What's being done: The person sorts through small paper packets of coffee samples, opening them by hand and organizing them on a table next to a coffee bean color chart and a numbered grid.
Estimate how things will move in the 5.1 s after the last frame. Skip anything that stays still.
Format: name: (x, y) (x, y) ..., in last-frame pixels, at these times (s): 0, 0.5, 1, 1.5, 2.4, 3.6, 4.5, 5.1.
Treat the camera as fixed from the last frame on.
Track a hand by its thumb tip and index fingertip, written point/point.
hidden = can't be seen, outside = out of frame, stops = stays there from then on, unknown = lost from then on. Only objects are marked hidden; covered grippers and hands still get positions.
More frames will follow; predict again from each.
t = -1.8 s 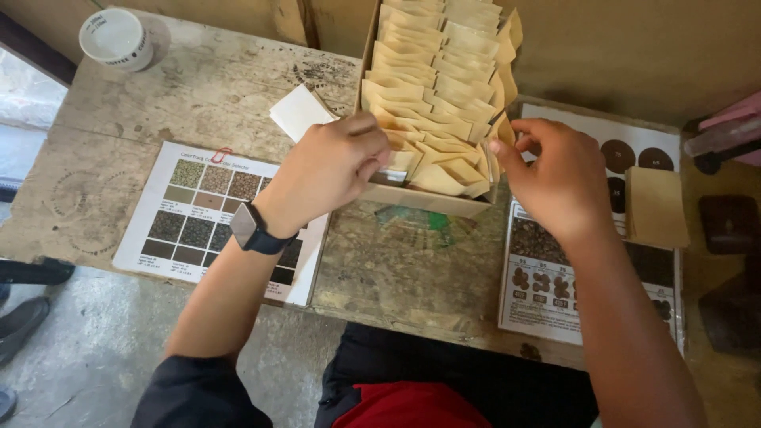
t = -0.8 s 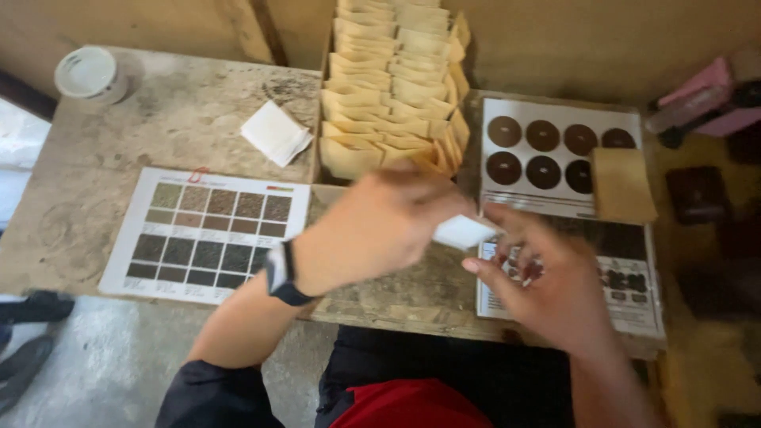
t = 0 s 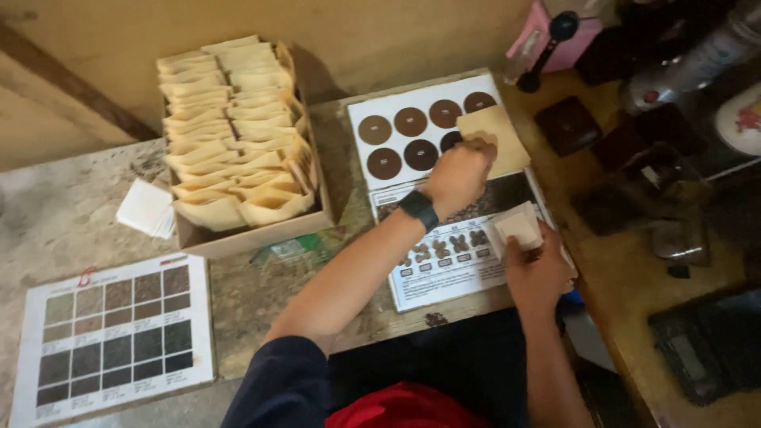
tan kraft paper packet: (496, 140) (496, 140) (496, 140) (491, 133) (492, 124) (450, 226) (446, 255) (451, 257)
left hand: (487, 163)/(489, 160) (515, 159)/(498, 146) (516, 162)/(504, 144) (514, 169)/(511, 154) (496, 159)/(507, 143) (478, 250)/(456, 246) (470, 270)/(455, 264) (470, 265)/(462, 265)
right hand: (513, 237)/(537, 223) (510, 240)/(532, 223) (510, 241)/(530, 225) (510, 240)/(531, 224) (514, 234)/(549, 216) (461, 271)/(448, 264) (466, 280)/(459, 249) (468, 280)/(465, 252)

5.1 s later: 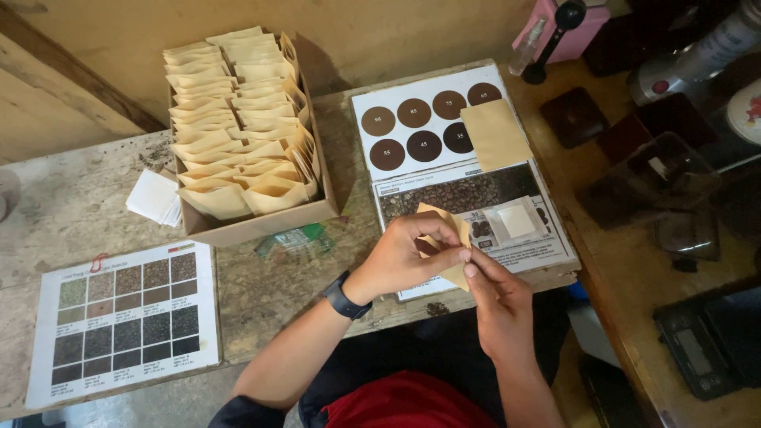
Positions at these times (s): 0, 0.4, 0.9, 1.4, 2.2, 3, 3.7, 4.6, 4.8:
tan kraft paper packet: (448, 244) (443, 234) (438, 238) (465, 245) (469, 269) (454, 255) (450, 244) (429, 219) (431, 221)
left hand: (469, 253)/(460, 254) (464, 257)/(457, 260) (455, 264)/(454, 266) (461, 262)/(466, 207) (452, 273)/(476, 223) (456, 267)/(450, 222) (453, 262)/(442, 212) (443, 243)/(437, 239) (439, 247)/(433, 246)
right hand: (468, 270)/(466, 242) (468, 271)/(463, 243) (461, 282)/(461, 245) (477, 264)/(469, 243) (494, 287)/(492, 297) (538, 222)/(542, 223) (476, 252)/(475, 239) (441, 257)/(441, 232) (437, 262)/(442, 231)

